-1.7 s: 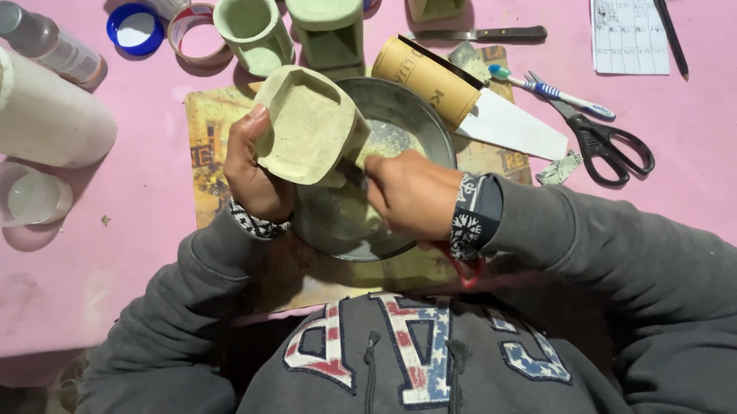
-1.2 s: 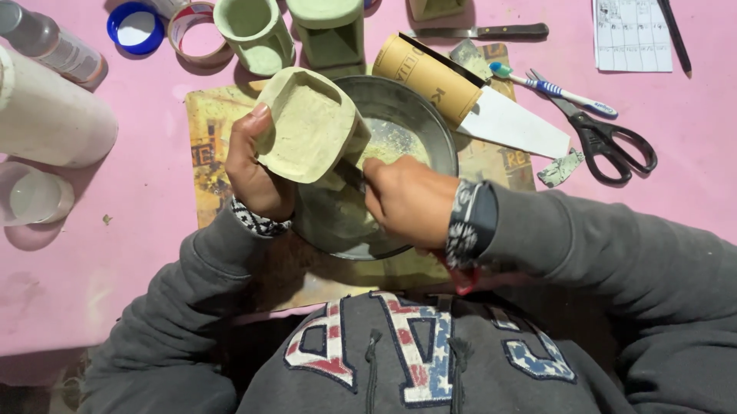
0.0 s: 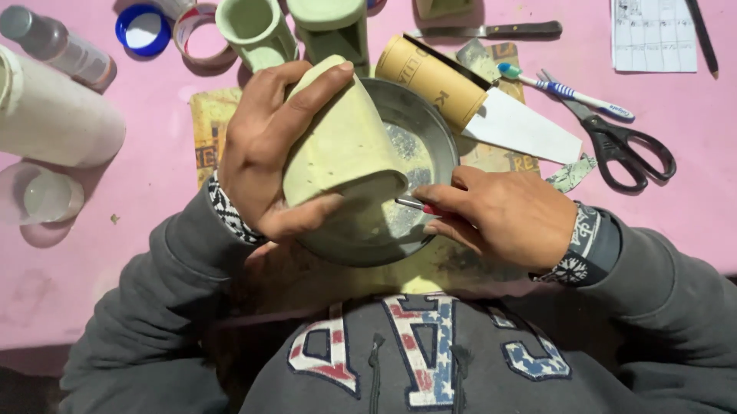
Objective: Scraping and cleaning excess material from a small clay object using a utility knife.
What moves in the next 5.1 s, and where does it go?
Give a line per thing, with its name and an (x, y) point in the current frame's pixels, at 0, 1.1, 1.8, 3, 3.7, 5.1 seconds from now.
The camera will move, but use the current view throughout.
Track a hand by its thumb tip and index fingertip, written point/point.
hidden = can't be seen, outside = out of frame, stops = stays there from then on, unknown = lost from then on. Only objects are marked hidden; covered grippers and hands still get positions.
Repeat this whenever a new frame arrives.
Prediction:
pale green boxy clay burner with rectangular opening: (340, 138) (352, 108) (337, 100) (346, 109) (348, 105) (319, 123)
red utility knife: (435, 210) (493, 154) (491, 167) (535, 119) (484, 159) (515, 184)
left hand: (336, 206)/(332, 71) (304, 45)/(342, 62) (286, 33)/(333, 45) (296, 40)/(356, 106) (290, 39)/(357, 62) (256, 60)/(332, 65)
right hand: (433, 228)/(413, 190) (412, 165)/(420, 152) (415, 178)/(423, 163) (509, 134)/(515, 107) (480, 186)/(409, 157) (516, 147)/(493, 140)

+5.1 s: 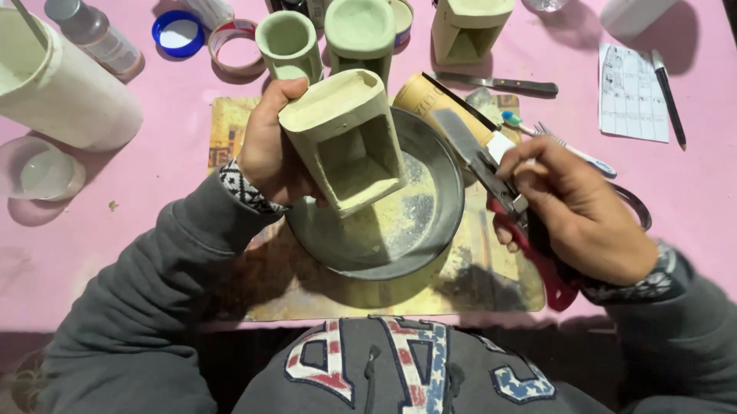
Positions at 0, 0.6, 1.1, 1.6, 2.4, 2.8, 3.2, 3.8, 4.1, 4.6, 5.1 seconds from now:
pale green boxy clay burner with rectangular opening: (343, 141) (327, 165) (385, 254) (439, 232) (439, 223) (434, 210) (429, 217) (403, 202) (404, 209) (398, 205) (404, 207)
red utility knife: (516, 219) (422, 254) (531, 229) (505, 255) (488, 217) (567, 208) (618, 194) (528, 161) (496, 148) (493, 169) (492, 203)
round gray metal pan with clay dust: (374, 193) (351, 146) (300, 144) stops
left hand: (298, 77)/(363, 93) (275, 103)/(336, 117) (337, 202)/(391, 205) (395, 199)/(422, 207) (432, 270)/(399, 175) (420, 265)/(389, 165) (417, 260)/(410, 174) (410, 273)/(383, 176) (400, 279)/(404, 153) (398, 253)/(395, 156) (400, 251)/(404, 161)
right hand: (520, 185)/(500, 177) (407, 233)/(400, 212) (570, 200)/(519, 185) (498, 291)/(523, 214) (519, 207)/(483, 159) (601, 216)/(552, 131) (677, 287)/(589, 155) (481, 160)/(480, 163) (434, 172)/(457, 146) (423, 190)/(423, 165) (424, 193)/(410, 173)

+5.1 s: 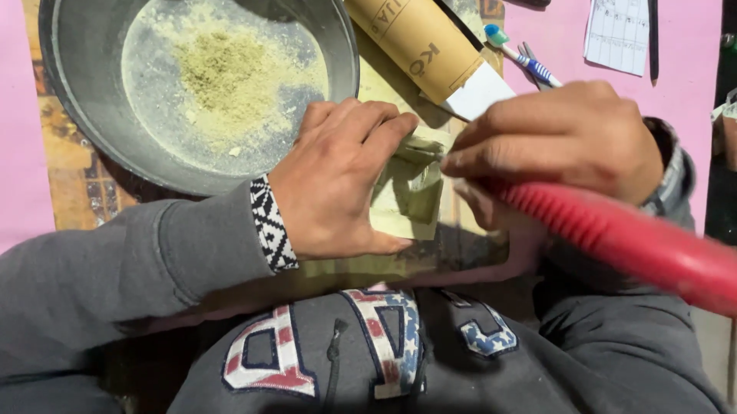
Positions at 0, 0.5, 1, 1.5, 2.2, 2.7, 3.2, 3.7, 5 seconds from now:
red utility knife: (599, 230) (618, 183) (609, 169) (604, 231) (601, 234) (598, 239) (597, 229) (635, 201) (618, 178)
left hand: (400, 245)/(413, 119) (401, 246)/(415, 121) (401, 247)/(416, 119) (400, 247)/(417, 119) (399, 245)/(419, 119) (399, 246)/(419, 118) (402, 247)/(414, 112) (401, 235)/(417, 104) (401, 238)/(416, 106)
right hand: (467, 189)/(451, 159) (482, 149)/(488, 140) (463, 153)/(481, 149) (454, 172)/(455, 154) (458, 181)/(452, 154) (447, 190)/(446, 158) (459, 194)/(455, 152) (462, 164)/(465, 137) (457, 148)/(464, 134)

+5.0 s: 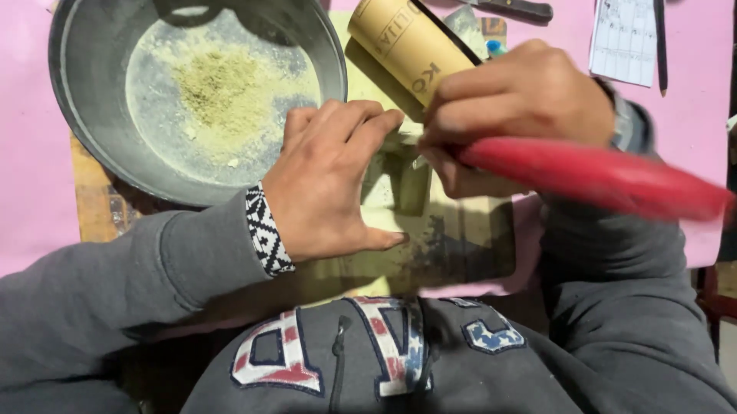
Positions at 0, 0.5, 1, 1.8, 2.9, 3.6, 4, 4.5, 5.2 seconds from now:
red utility knife: (587, 175) (584, 141) (581, 144) (587, 133) (590, 160) (593, 157) (582, 123) (547, 138) (580, 181)
right hand: (435, 154)/(440, 140) (438, 145)/(442, 135) (440, 151)/(452, 144) (440, 143)/(461, 143) (438, 144)/(442, 138) (436, 144)/(444, 140) (436, 141)/(441, 135) (425, 154)/(432, 144) (434, 156)/(435, 149)

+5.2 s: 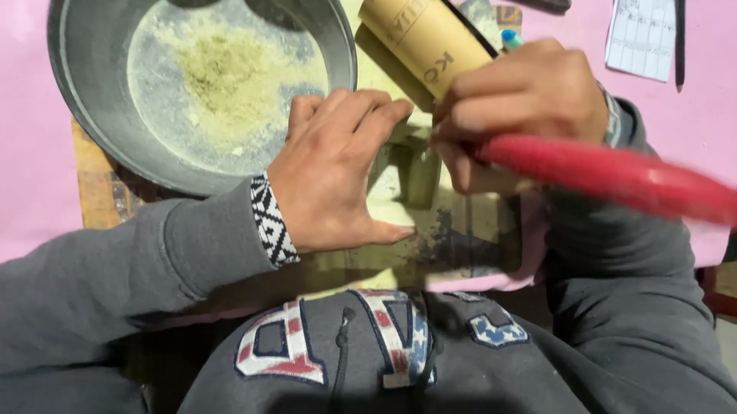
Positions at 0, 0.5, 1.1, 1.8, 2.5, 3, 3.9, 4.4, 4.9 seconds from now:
red utility knife: (599, 173) (599, 98) (598, 137) (597, 141) (598, 130) (591, 122) (595, 60) (591, 98) (585, 119)
right hand: (445, 144)/(446, 138) (450, 121)/(455, 118) (452, 125)/(459, 124) (447, 135)/(451, 125) (446, 123)/(459, 120) (444, 124)/(457, 123) (442, 97)/(458, 113) (450, 112)/(462, 112) (449, 125)/(457, 125)

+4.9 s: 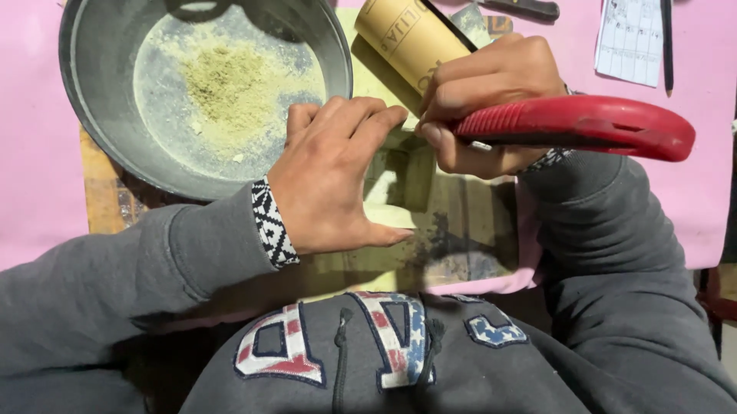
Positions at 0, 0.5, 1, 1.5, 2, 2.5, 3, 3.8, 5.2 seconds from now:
red utility knife: (564, 124) (554, 135) (548, 128) (547, 171) (573, 197) (520, 181) (514, 166) (532, 185) (530, 182)
right hand: (439, 131)/(447, 131) (434, 136)/(439, 130) (428, 140)/(438, 136) (418, 156)/(431, 141) (427, 156)/(439, 138) (421, 173)/(424, 139) (417, 159)/(422, 136) (413, 172)/(418, 150) (427, 171)/(430, 140)

